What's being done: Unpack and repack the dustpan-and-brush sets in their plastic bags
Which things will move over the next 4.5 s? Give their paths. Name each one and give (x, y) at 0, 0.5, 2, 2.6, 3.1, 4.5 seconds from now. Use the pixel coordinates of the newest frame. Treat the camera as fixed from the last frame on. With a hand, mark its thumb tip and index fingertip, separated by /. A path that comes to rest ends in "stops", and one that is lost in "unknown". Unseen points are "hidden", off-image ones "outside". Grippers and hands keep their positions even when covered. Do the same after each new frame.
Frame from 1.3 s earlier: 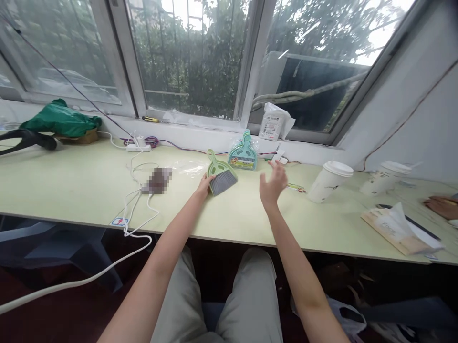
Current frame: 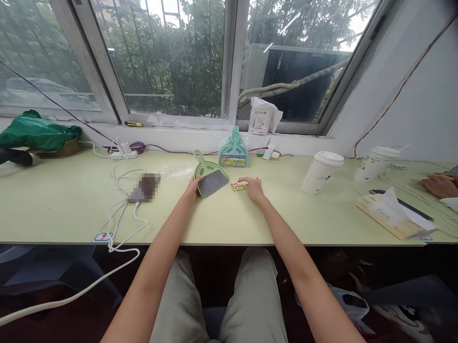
green dustpan-and-brush set: (210, 176) (210, 176) (222, 174) (225, 179) (225, 184) (224, 169)
colorful paper label strip: (242, 185) (240, 183) (226, 178) (229, 181) (231, 185) (230, 174)
clear plastic bag: (179, 171) (179, 171) (179, 171) (192, 176) (189, 174) (217, 162)
left hand: (205, 176)/(202, 173) (206, 177)/(203, 173) (211, 176)/(214, 174) (194, 180)/(197, 181) (198, 183)/(202, 182) (216, 175)/(219, 176)
right hand: (247, 185)/(238, 183) (239, 187)/(235, 184) (229, 182)/(231, 178) (233, 183)/(236, 179) (236, 186)/(237, 183) (233, 178)/(236, 174)

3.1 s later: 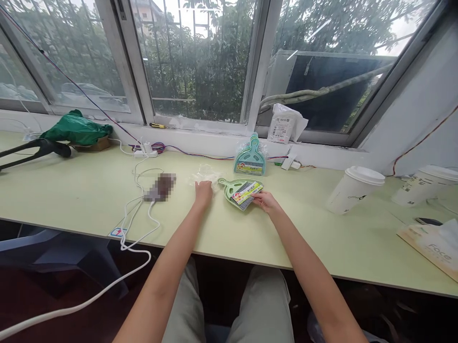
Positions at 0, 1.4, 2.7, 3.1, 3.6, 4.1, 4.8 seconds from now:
green dustpan-and-brush set: (240, 191) (241, 176) (246, 174) (240, 178) (242, 179) (245, 174) (244, 173)
colorful paper label strip: (247, 193) (247, 183) (252, 182) (249, 182) stops
clear plastic bag: (205, 177) (235, 167) (246, 169) (239, 174) (240, 175) (244, 172) (245, 174)
left hand: (212, 188)/(216, 187) (232, 181)/(235, 182) (241, 189)/(221, 169) (243, 194)/(251, 187) (242, 196)/(250, 185) (233, 179)/(212, 167) (237, 184)/(233, 177)
right hand: (252, 195)/(253, 191) (250, 186)/(254, 182) (252, 185)/(258, 179) (246, 188)/(250, 182) (247, 188)/(251, 182) (251, 185)/(254, 180) (254, 181)/(253, 180)

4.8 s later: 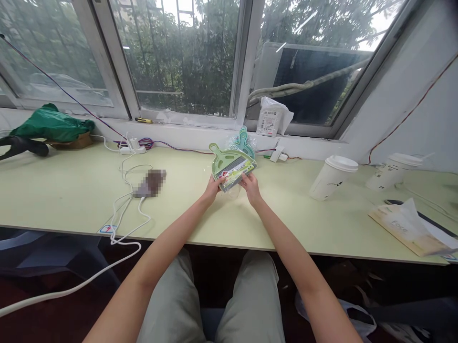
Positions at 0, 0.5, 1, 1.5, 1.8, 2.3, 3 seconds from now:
green dustpan-and-brush set: (232, 166) (223, 165) (220, 173) (223, 178) (226, 179) (234, 174) (241, 160)
colorful paper label strip: (236, 173) (228, 171) (222, 176) (224, 180) (228, 183) (235, 181) (240, 168)
clear plastic bag: (231, 166) (223, 165) (220, 173) (223, 178) (226, 178) (234, 171) (241, 157)
left hand: (225, 176)/(222, 170) (216, 174)/(213, 169) (212, 177)/(213, 172) (214, 180)/(217, 178) (219, 186)/(221, 182) (220, 180)/(216, 173) (226, 169)/(224, 170)
right hand: (242, 173)/(241, 172) (233, 181)/(231, 179) (245, 183)/(235, 175) (242, 180)/(238, 182) (243, 179)/(241, 181) (246, 181)/(247, 177) (253, 169)/(256, 165)

